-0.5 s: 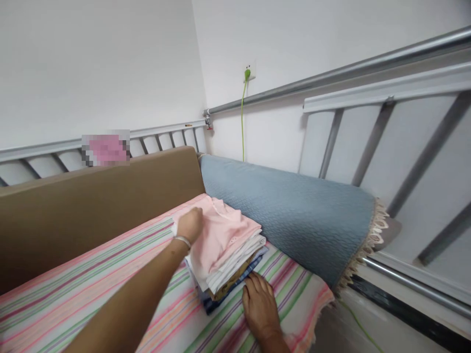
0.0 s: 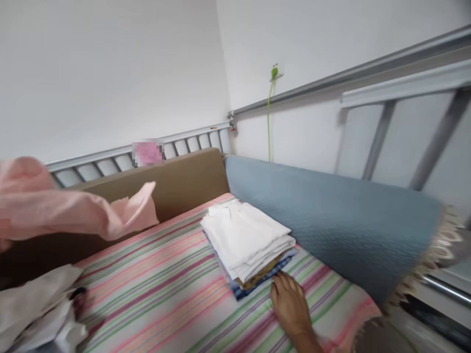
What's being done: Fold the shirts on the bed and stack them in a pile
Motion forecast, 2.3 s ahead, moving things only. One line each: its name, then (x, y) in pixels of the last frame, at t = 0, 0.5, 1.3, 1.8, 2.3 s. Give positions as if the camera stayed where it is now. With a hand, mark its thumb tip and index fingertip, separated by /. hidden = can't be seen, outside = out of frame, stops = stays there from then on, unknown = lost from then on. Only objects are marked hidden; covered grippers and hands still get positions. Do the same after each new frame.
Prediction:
pink shirt: (139, 268) outside (90, 276) stops

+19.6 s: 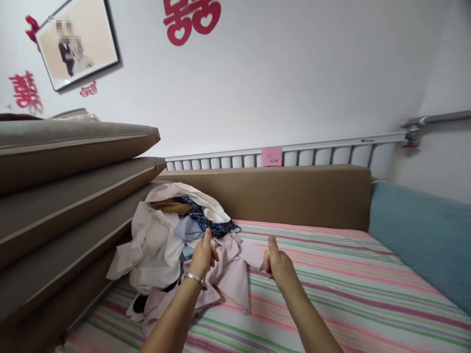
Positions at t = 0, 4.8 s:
blue plaid shirt: (210, 222) outside
left hand: (210, 231)/(220, 263) (213, 321)/(215, 318)
right hand: (272, 237)/(270, 274) outside

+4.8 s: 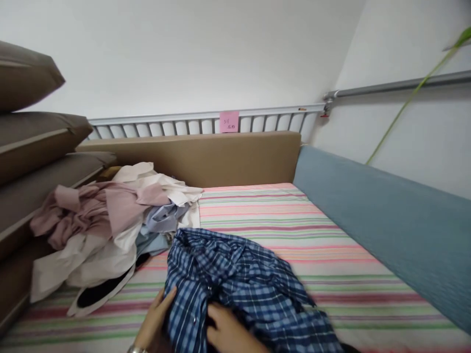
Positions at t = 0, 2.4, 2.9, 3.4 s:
blue plaid shirt: (239, 289) (232, 296) (227, 299) (206, 330)
left hand: (175, 285)/(178, 281) (96, 316)/(94, 305) (154, 274)/(153, 279) outside

